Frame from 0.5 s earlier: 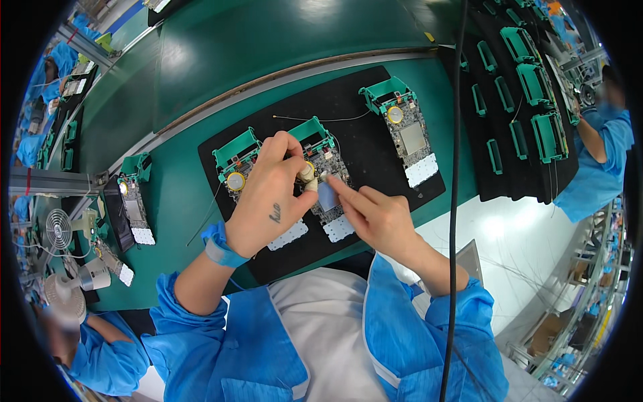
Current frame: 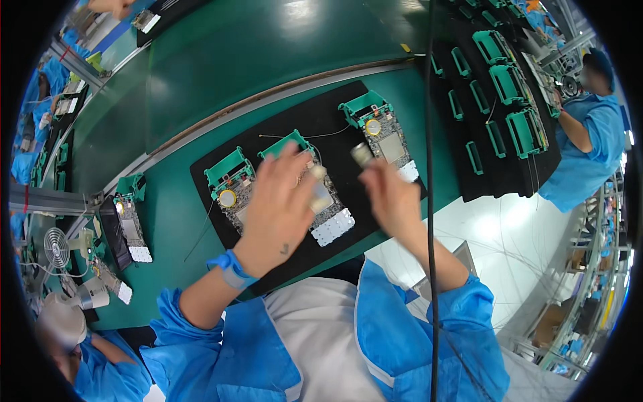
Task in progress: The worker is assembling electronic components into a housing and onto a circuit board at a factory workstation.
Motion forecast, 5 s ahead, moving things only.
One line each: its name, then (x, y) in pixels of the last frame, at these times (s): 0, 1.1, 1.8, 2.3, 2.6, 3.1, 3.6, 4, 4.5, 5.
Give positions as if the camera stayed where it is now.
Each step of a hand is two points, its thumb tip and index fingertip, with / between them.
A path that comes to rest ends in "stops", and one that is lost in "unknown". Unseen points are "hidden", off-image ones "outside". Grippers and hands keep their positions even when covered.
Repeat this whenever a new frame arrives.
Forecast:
black foam tray of circuit boards: (313, 186) (313, 186) (313, 186) (313, 186) (313, 186) (313, 186) (277, 140) (208, 55) (212, 48) (212, 48)
black foam tray of circuit boards: (514, 90) (514, 90) (514, 90) (514, 90) (514, 90) (514, 90) (514, 90) (514, 90) (507, 104) (441, 137)
circuit board with green housing: (382, 139) (362, 168) (355, 173) (356, 174) (355, 175) (358, 168) (315, 120) (230, 27) (236, 13) (236, 13)
small pale stick tool: hidden (398, 150) (368, 173) hidden hidden hidden hidden hidden hidden hidden
left hand: (312, 207)/(315, 179) (337, 169)/(335, 152) (340, 183)/(341, 166) (343, 185)/(338, 170) (343, 185)/(338, 168) (241, 217)/(213, 194) (198, 176)/(197, 166) (163, 82)/(158, 92) (379, 176)/(381, 157) (359, 139)/(352, 121)
right hand: (365, 174)/(368, 159) (380, 151)/(372, 161) (367, 176)/(366, 163) (386, 183)/(374, 164) (379, 196)/(361, 171) (410, 162)/(426, 150) (377, 95)/(384, 106) (500, 98)/(503, 96) (551, 147)/(562, 160) (452, 249)/(453, 250)

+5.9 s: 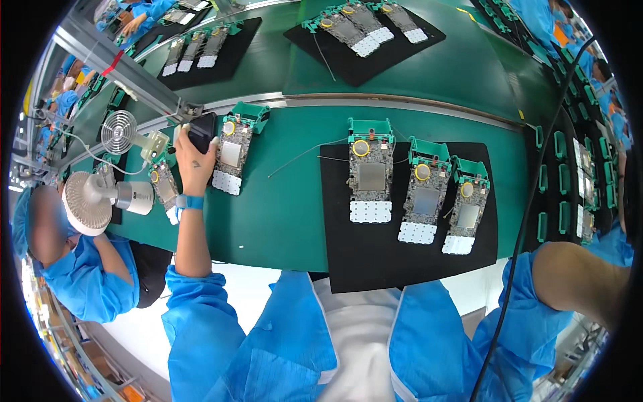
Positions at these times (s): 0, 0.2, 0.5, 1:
left hand: (211, 144)/(184, 126) (209, 142)/(186, 124) (206, 144)/(177, 133) (182, 199)/(245, 139)
right hand: (613, 174)/(598, 154) (623, 178)/(611, 157) (613, 198)/(604, 178) (582, 171)/(564, 154)

